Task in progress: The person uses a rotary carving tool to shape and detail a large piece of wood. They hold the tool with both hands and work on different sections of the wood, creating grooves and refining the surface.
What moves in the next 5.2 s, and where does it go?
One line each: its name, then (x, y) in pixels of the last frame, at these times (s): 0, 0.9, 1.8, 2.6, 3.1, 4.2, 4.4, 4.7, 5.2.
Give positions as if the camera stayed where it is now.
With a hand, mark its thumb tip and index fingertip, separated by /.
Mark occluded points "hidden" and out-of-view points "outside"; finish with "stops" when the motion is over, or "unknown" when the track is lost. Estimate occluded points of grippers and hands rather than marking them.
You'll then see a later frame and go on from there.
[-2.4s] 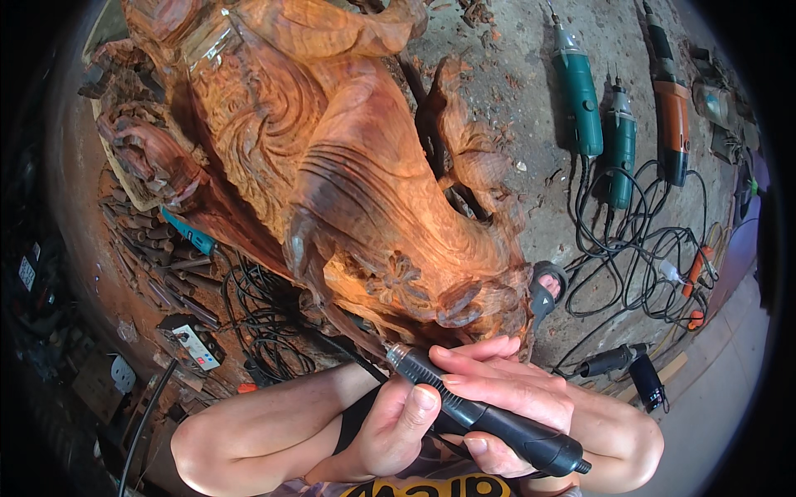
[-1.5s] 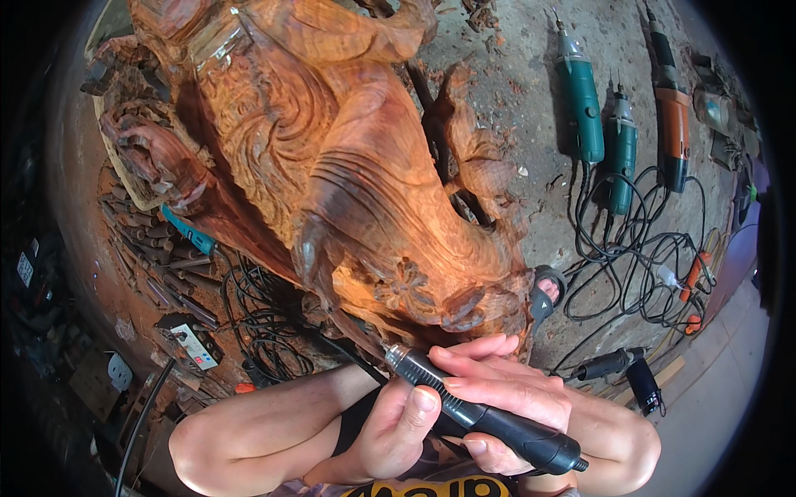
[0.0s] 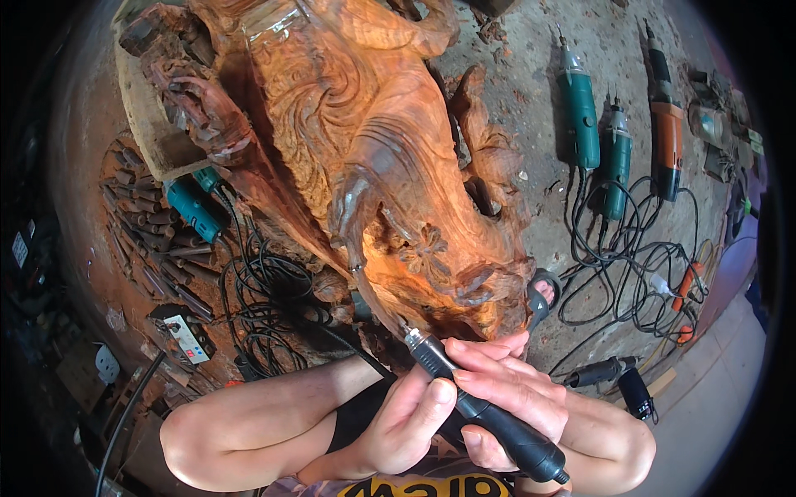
black rotary carving tool: (483, 408) (490, 414) (451, 432) (479, 412) (492, 401) (518, 418) (521, 416) (523, 414) (517, 408)
left hand: (444, 387)/(495, 339) (452, 390)/(503, 344) (412, 398)/(494, 371) (441, 396)/(488, 341) (447, 386)/(490, 337) (467, 384)/(523, 348) (462, 383)/(526, 341) (450, 374)/(530, 334) (443, 371)/(526, 328)
right hand: (455, 429)/(458, 370) (473, 448)/(467, 383) (430, 422)/(436, 397) (450, 428)/(460, 372) (466, 420)/(464, 362) (494, 448)/(488, 381) (495, 444)/(486, 383) (488, 448)/(487, 370) (490, 442)/(481, 365)

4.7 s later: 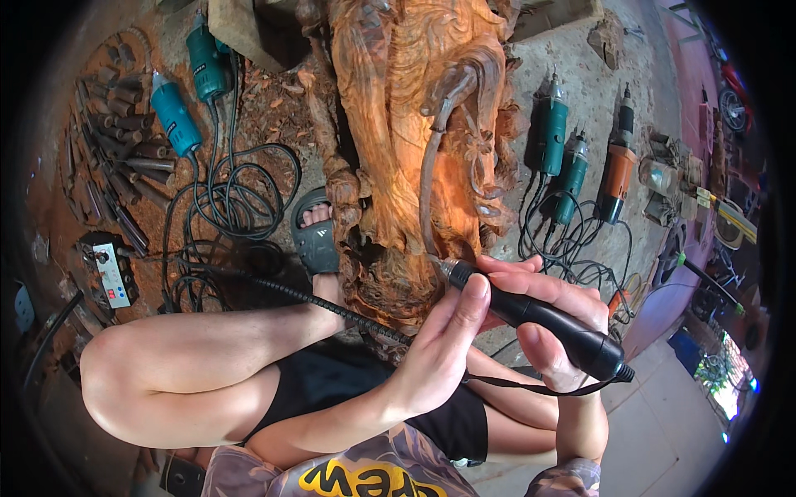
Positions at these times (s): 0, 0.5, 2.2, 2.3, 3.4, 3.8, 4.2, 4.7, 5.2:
black rotary carving tool: (535, 316) (536, 301) (551, 310) (554, 322) (528, 425) (531, 426) (560, 452) (605, 385) (550, 344)
left hand: (468, 275)/(521, 262) (472, 262)/(522, 250) (498, 270)/(540, 251) (507, 284)/(544, 262) (394, 251)/(392, 219) (296, 199)/(311, 181) (350, 218)/(342, 192) (341, 259)/(326, 219) (509, 386)/(510, 361)
right hand: (523, 336)/(499, 275) (528, 323)/(503, 260) (544, 352)/(524, 268) (550, 357)/(528, 278) (531, 443)/(543, 400) (538, 442)/(549, 400) (564, 470)/(572, 425) (623, 407)/(595, 357) (557, 362)/(529, 323)

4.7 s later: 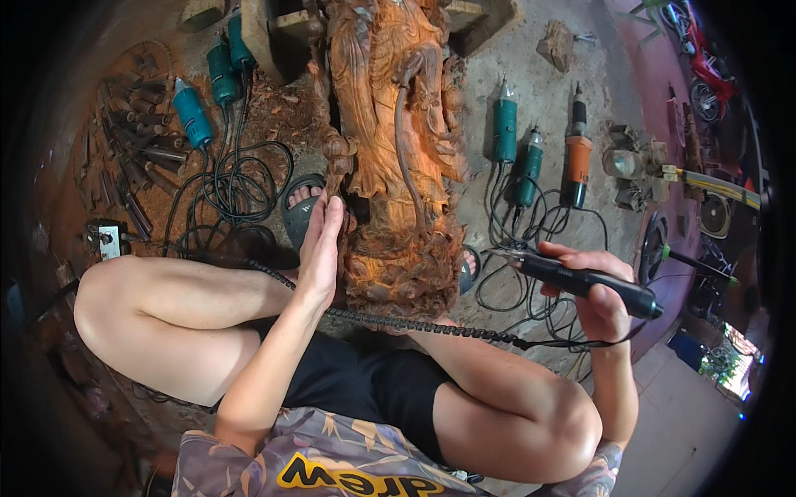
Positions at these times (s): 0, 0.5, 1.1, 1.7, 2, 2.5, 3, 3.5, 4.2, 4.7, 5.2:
black rotary carving tool: (577, 281) (515, 258) (520, 259) (505, 249) (503, 232) (502, 225) (506, 213) (496, 213) (495, 200) (501, 185) (496, 178)
left hand: (335, 205)/(324, 191) (490, 322)/(486, 296) (519, 294)/(506, 276) (475, 235)/(494, 224) (476, 217)/(495, 210) (476, 213)/(490, 209) (485, 200)/(491, 196) (473, 207)/(492, 208) (469, 197)/(499, 212) (471, 177)/(486, 174) (461, 170)/(479, 167)
right hand: (603, 294)/(560, 261) (523, 267)/(494, 247) (546, 266)/(508, 247) (503, 248)/(479, 233) (511, 226)/(479, 218) (511, 219)/(476, 219) (523, 207)/(484, 204) (511, 200)/(478, 208) (508, 185)/(478, 195) (515, 169)/(481, 177) (506, 163)/(474, 173)

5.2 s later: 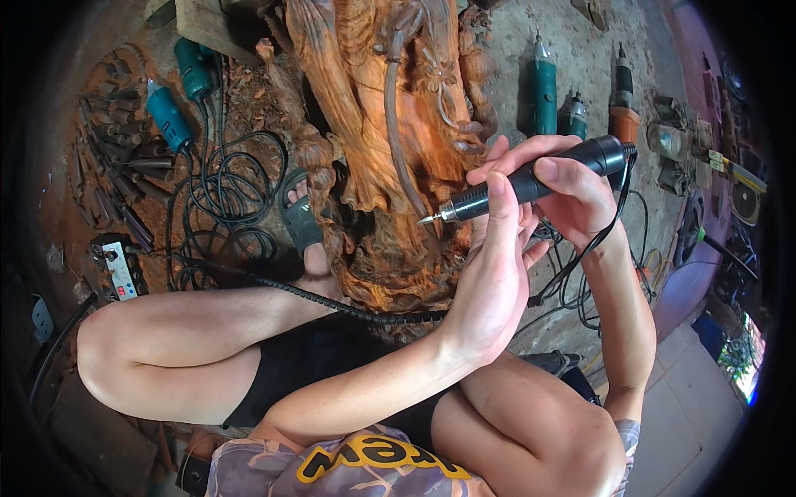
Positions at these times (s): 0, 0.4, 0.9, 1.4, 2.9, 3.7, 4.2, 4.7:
black rotary carving tool: (531, 181) (549, 184) (560, 245) (525, 215) (517, 176) (454, 345) hidden (156, 295)
left hand: (479, 178)/(506, 156) (512, 163)/(519, 132) (557, 230)/(562, 184) (498, 199)/(534, 169) (485, 156)/(530, 150) (434, 286)/(480, 323) unknown
right hand: (547, 164)/(498, 170) (589, 182)/(520, 155) (661, 207)/(635, 182) (541, 255)/(539, 184) (536, 218)/(532, 145) (551, 308)/(534, 279) (526, 282)/(521, 274) (541, 267)/(537, 255)

